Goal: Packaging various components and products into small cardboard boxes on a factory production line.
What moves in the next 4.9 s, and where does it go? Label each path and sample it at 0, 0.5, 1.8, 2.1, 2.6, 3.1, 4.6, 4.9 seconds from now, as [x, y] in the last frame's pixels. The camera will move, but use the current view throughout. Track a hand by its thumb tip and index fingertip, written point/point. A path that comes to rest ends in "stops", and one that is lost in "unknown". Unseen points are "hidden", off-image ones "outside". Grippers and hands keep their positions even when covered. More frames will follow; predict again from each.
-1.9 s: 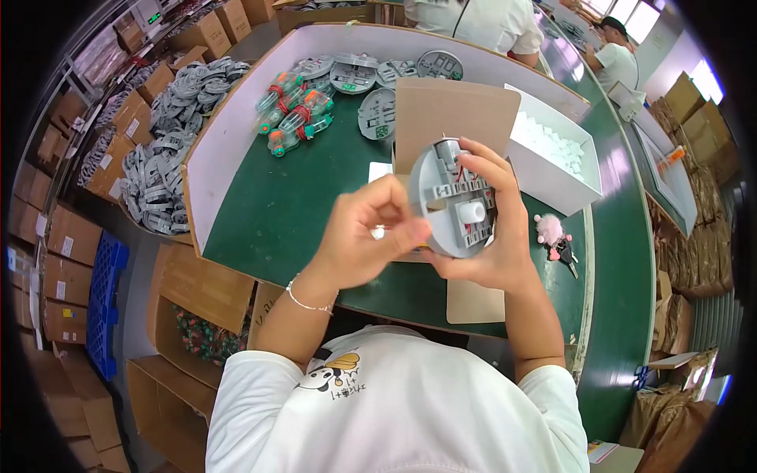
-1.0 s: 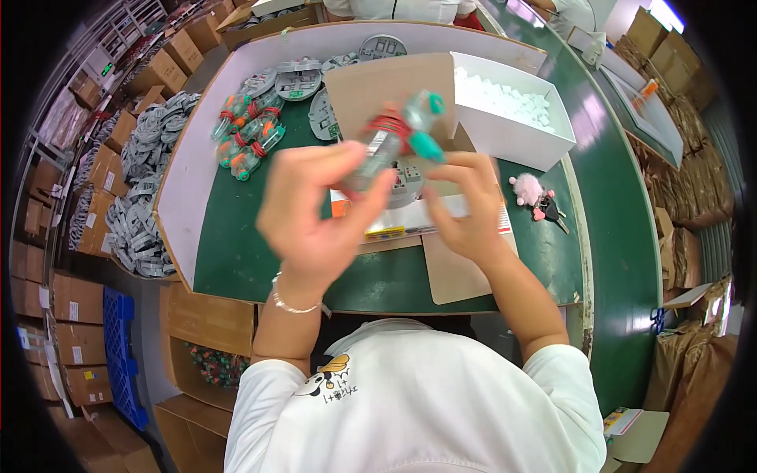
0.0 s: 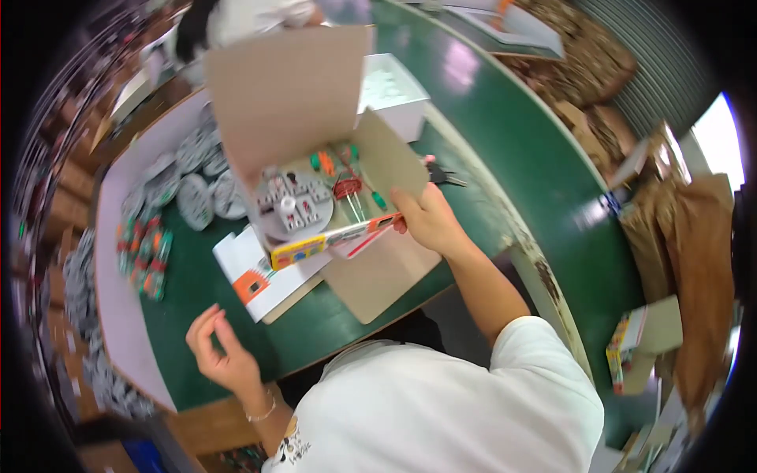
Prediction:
grey round plastic base: [295, 206] [533, 164] hidden hidden hidden hidden hidden hidden
clear toy car with green wheels: [345, 180] [553, 192] [519, 295] [519, 295] [519, 295] [519, 295] hidden hidden
printed cardboard product box: [322, 171] [556, 163] [522, 279] stops
printed cardboard product box: [331, 266] [331, 266] [287, 281] [251, 296] [266, 271] [294, 262] [290, 272] [282, 259]
left hand: [221, 319]/[220, 316] [269, 320]/[233, 302] [247, 294]/[221, 273] [255, 336]/[228, 280] [242, 304]/[197, 280] [286, 313]/[284, 276] [294, 291]/[256, 240] [297, 312]/[247, 220]
right hand: [395, 188]/[393, 205] [563, 207]/[558, 217] [294, 223]/[308, 224] [292, 205]/[296, 209] [349, 239]/[353, 203] [349, 244]/[335, 190] [295, 256]/[302, 233] [289, 228]/[285, 209]

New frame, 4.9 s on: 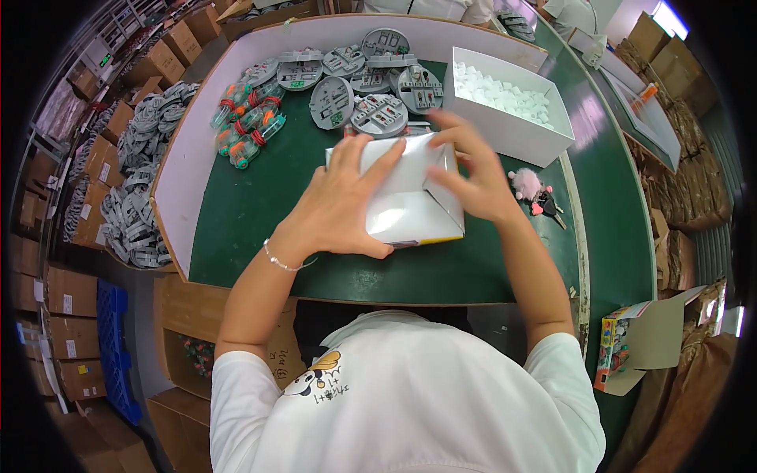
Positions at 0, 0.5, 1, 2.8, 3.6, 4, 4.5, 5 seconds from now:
printed cardboard product box: [405, 195] [435, 156] [432, 153] [432, 142] stops
grey round plastic base: hidden [322, 116] [322, 116] [313, 113] [333, 147] [390, 158] [377, 158] [417, 153]
small white plastic cap: hidden hidden hidden hidden [493, 86] [408, 146] [391, 149] [435, 155]
left hand: [385, 249]/[394, 143] [386, 221]/[314, 160] [412, 245]/[415, 202] [312, 125]/[302, 126] [317, 192]/[306, 192] [377, 202]/[362, 200] [380, 207]/[362, 205] [317, 142]/[307, 136]
right hand: [428, 173]/[433, 156] [432, 227]/[413, 203] [438, 222]/[428, 206] [506, 116]/[508, 111] [494, 91]/[495, 77] [418, 157]/[416, 128] [417, 178]/[404, 127] [399, 182]/[429, 122]

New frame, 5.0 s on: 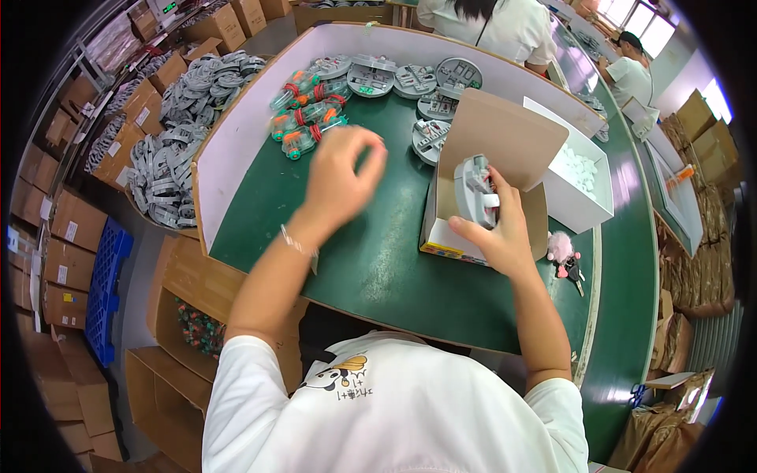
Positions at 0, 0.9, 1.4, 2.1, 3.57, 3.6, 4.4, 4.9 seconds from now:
printed cardboard product box: [491, 189] [491, 189] [491, 189] [501, 201] [624, 407] stops
grey round plastic base: [475, 195] [446, 196] [446, 196] [466, 220] hidden hidden hidden hidden
small white plastic cap: [491, 201] hidden hidden [461, 221] hidden hidden hidden hidden
clear toy car with green wheels: [310, 137] [523, 221] [503, 221] [510, 228] hidden hidden hidden hidden
white box of plastic caps: [576, 168] [576, 168] [576, 168] [576, 168] [542, 150] [541, 148] [546, 138] [546, 138]
grey round plastic base: hidden hidden hidden hidden [435, 146] [435, 146] [431, 142] [439, 109]
left hand: [383, 157]/[374, 148] [502, 230]/[529, 221] [486, 254]/[500, 233] [420, 140]/[418, 131] [436, 173]/[430, 121] [433, 172]/[424, 118] [438, 165]/[420, 125] [448, 132]/[437, 93]
right hand: [453, 219]/[491, 166] [579, 251]/[594, 241] [535, 257]/[547, 241] [543, 255]/[534, 262] [588, 182]/[602, 173] [586, 181]/[599, 170] [502, 216]/[521, 193] [485, 219]/[495, 198]

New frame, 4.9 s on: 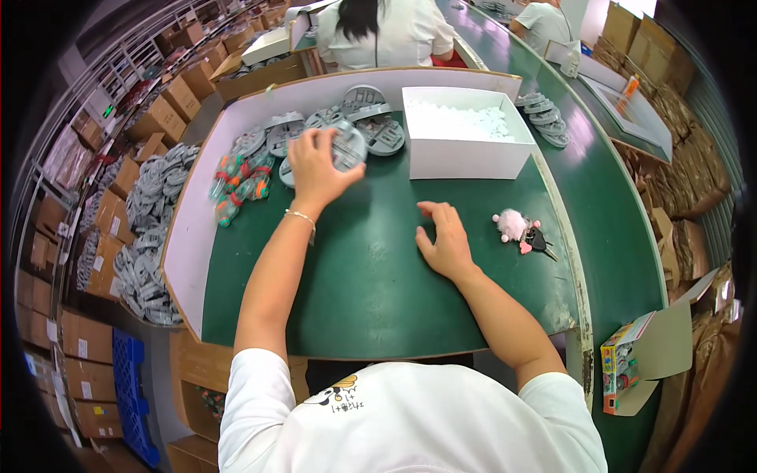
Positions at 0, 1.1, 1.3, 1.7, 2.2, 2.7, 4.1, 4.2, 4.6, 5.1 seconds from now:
stack of grey round bases: [543, 119] [555, 121] [541, 140] [552, 158] [498, 92] [316, 128] [325, 127] stops
grey round plastic base: hidden hidden hidden hidden hidden hidden [265, 179] [264, 182] [251, 169] [367, 204]
bunch of clear toy cars: [240, 184] [240, 184] [240, 184] [240, 184] [240, 184] [240, 184] [230, 233] stops
left hand: [359, 164]/[334, 133] [556, 119]/[541, 104] [544, 122]/[525, 104] [566, 147]/[543, 126] [539, 84]/[481, 40] [319, 121]/[278, 110] [264, 226]/[250, 201] [267, 204]/[251, 183] [253, 181]/[242, 159] [347, 218]/[334, 210]
right hand: [422, 230]/[423, 207] [562, 192]/[569, 184] [556, 171]/[565, 173] [571, 156]/[566, 167] [538, 114]/[529, 109] [334, 110]/[347, 112] [287, 185]/[256, 169] [284, 185]/[259, 170] [251, 183]/[257, 154] [373, 200]/[392, 203]

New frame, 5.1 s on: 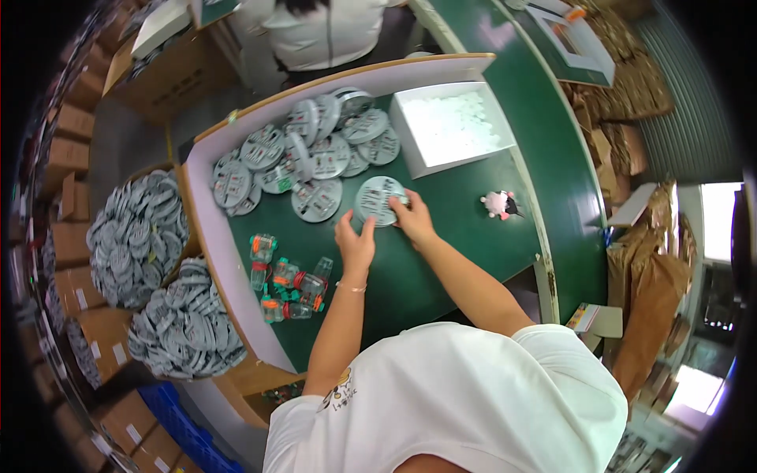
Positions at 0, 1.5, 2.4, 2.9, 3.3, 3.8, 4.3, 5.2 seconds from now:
grey round plastic base: [381, 201] hidden hidden hidden hidden hidden [367, 191] [367, 191]
stack of flat printed boxes: hidden [671, 289] [636, 259] [647, 260] [668, 289] [682, 332] [577, 252] [439, 299]
brown wrapping paper: hidden [659, 327] [645, 318] [646, 313] [658, 317] [657, 305] [657, 290] [657, 290]
left hand: [371, 220]/[350, 212] [638, 321]/[646, 316] [616, 319]/[624, 317] [616, 316]/[623, 313] [634, 320]/[642, 308] [657, 272]/[659, 296] [551, 255]/[539, 228] [474, 339]/[433, 335]
right hand: [389, 199]/[396, 190] [691, 309]/[693, 308] [639, 264]/[636, 272] [648, 266]/[644, 266] [668, 296]/[665, 295] [687, 358]/[686, 342] [607, 271]/[598, 257] [484, 329]/[490, 292]

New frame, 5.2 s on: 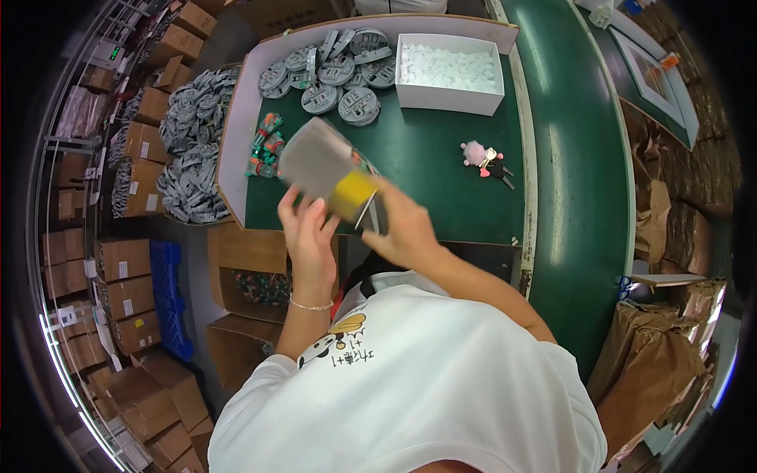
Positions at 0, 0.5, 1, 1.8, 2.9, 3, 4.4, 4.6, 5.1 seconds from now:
stack of flat printed boxes: [334, 175] [380, 179] stops
thin cardboard strips: hidden hidden hidden [443, 199] [445, 194] [445, 194] [516, 267] [535, 291] [536, 308]
left hand: [315, 194]/[297, 184] [343, 191]/[327, 182] [388, 195]/[371, 168] unknown
right hand: [365, 232]/[375, 183] [425, 190]/[426, 183] [442, 201]/[438, 200] [448, 203]/[449, 205] [451, 202]/[455, 199] [450, 203]/[453, 200] [520, 272]/[520, 270] [539, 299]/[538, 298] [605, 272]/[618, 278]

